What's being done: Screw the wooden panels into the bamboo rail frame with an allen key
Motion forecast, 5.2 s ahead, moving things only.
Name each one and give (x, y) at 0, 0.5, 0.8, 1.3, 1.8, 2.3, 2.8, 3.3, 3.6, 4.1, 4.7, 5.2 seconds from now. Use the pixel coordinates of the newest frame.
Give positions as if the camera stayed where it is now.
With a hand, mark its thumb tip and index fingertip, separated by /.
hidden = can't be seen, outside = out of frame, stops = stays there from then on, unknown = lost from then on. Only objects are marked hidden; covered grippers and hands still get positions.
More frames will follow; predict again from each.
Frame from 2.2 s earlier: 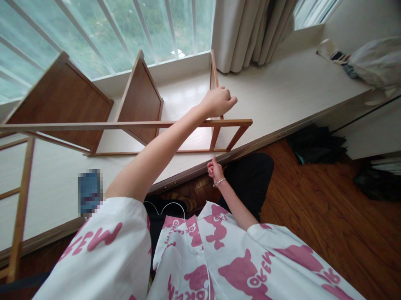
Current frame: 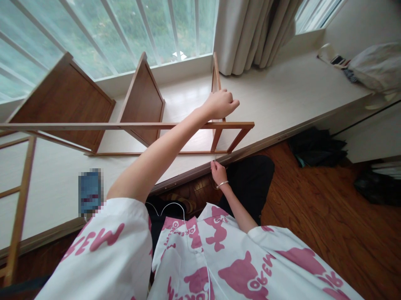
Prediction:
metal allen key: (214, 159) (215, 159) (215, 158) (214, 159) (215, 159) (212, 173) (216, 177) (220, 177) (239, 161) (232, 161) (200, 162) (175, 163)
left hand: (235, 100)/(231, 107) (236, 100)/(230, 108) (236, 100)/(231, 107) (236, 100)/(230, 108) (236, 100)/(230, 107) (235, 100)/(229, 109) (239, 98)/(233, 111) (240, 100)/(230, 112) (237, 105)/(227, 114) (239, 100)/(229, 111) (220, 93)/(225, 91) (173, 167)/(176, 162)
right hand: (213, 162)/(213, 170) (214, 163)/(214, 168) (214, 163)/(214, 168) (214, 160)/(213, 169) (215, 161)/(214, 170) (211, 178)/(210, 186) (217, 182)/(212, 186) (220, 181)/(216, 184) (238, 166)/(230, 167) (232, 167)/(226, 170) (214, 172)/(209, 168) (181, 164)/(178, 163)

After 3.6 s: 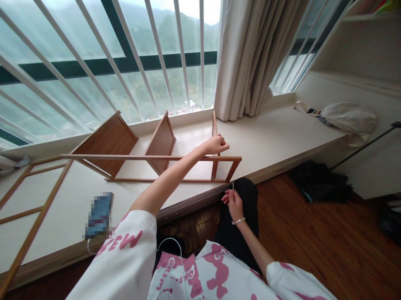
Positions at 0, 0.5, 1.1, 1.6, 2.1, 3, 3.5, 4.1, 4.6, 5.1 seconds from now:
metal allen key: (233, 188) (228, 188) (201, 188) (181, 188) (175, 187) stops
left hand: (227, 146)/(220, 151) (228, 143)/(222, 150) (214, 141)/(217, 140) (179, 192)/(181, 187) (173, 189)/(174, 189) (172, 187)/(174, 187) (172, 187)/(174, 187) (166, 187)/(168, 184) (165, 195)/(163, 185) (168, 196)/(163, 185)
right hand: (232, 192)/(227, 194) (228, 193)/(223, 196) (213, 198)/(209, 194) (185, 190)/(182, 189) (178, 188)/(178, 188) (180, 186)/(179, 185) (180, 186)/(180, 185) (182, 184)/(183, 184) (183, 191)/(181, 187) (185, 199)/(184, 186)

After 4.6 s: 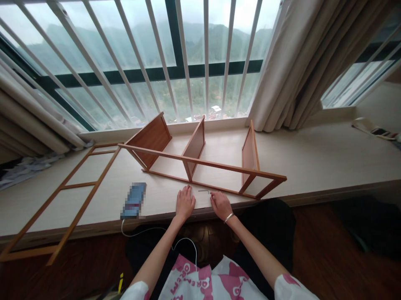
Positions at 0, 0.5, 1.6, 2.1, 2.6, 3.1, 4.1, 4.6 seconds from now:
right hand: (213, 198)/(211, 194) (213, 207)/(214, 193) stops

